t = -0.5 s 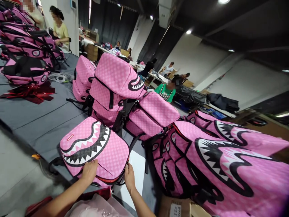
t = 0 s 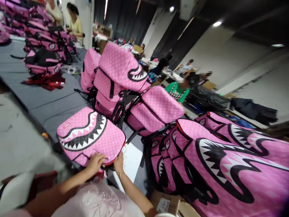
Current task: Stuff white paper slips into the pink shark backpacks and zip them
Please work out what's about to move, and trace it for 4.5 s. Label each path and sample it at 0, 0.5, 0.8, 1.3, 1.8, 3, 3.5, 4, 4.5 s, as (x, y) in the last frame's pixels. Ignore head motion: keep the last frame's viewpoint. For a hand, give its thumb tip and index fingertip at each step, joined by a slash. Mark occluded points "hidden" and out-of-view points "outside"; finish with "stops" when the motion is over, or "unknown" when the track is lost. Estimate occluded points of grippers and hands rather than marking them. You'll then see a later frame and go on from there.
pink shark backpack: (92, 139) (92, 137) (87, 137) (86, 137) (86, 138) (88, 132) (89, 135) (105, 158) (95, 140)
left hand: (105, 157)/(108, 159) (79, 160)/(79, 153) (76, 156)/(73, 149) (70, 147)/(72, 145) (70, 152)/(74, 152) (83, 149)/(78, 152) (109, 158)/(106, 144) (95, 152)/(92, 150) (86, 124)/(83, 125)

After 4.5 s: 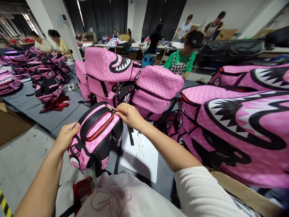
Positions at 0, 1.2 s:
left hand: (84, 127)/(84, 128) (91, 130)/(88, 134)
right hand: (114, 113)/(114, 113) (106, 135)/(103, 139)

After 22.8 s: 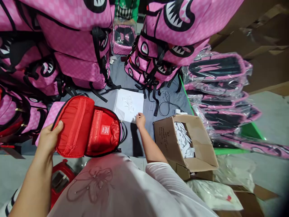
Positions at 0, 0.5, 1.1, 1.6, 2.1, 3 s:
pink shark backpack: (81, 128) (92, 127) (88, 127) (86, 127) (83, 129) (70, 133)
white paper sheet: (129, 106) (133, 105) (133, 104) (132, 105) (132, 106) (107, 128)
left hand: (65, 125)/(63, 124) (73, 124)/(69, 124) (74, 126)/(69, 125) (74, 126)/(69, 126) (73, 126)/(69, 127) (66, 123)/(69, 126)
right hand: (136, 115)/(136, 114) (142, 108)/(144, 108) (143, 104)/(141, 105) (142, 100)/(141, 100) (139, 105)/(135, 100) (103, 130)/(100, 128)

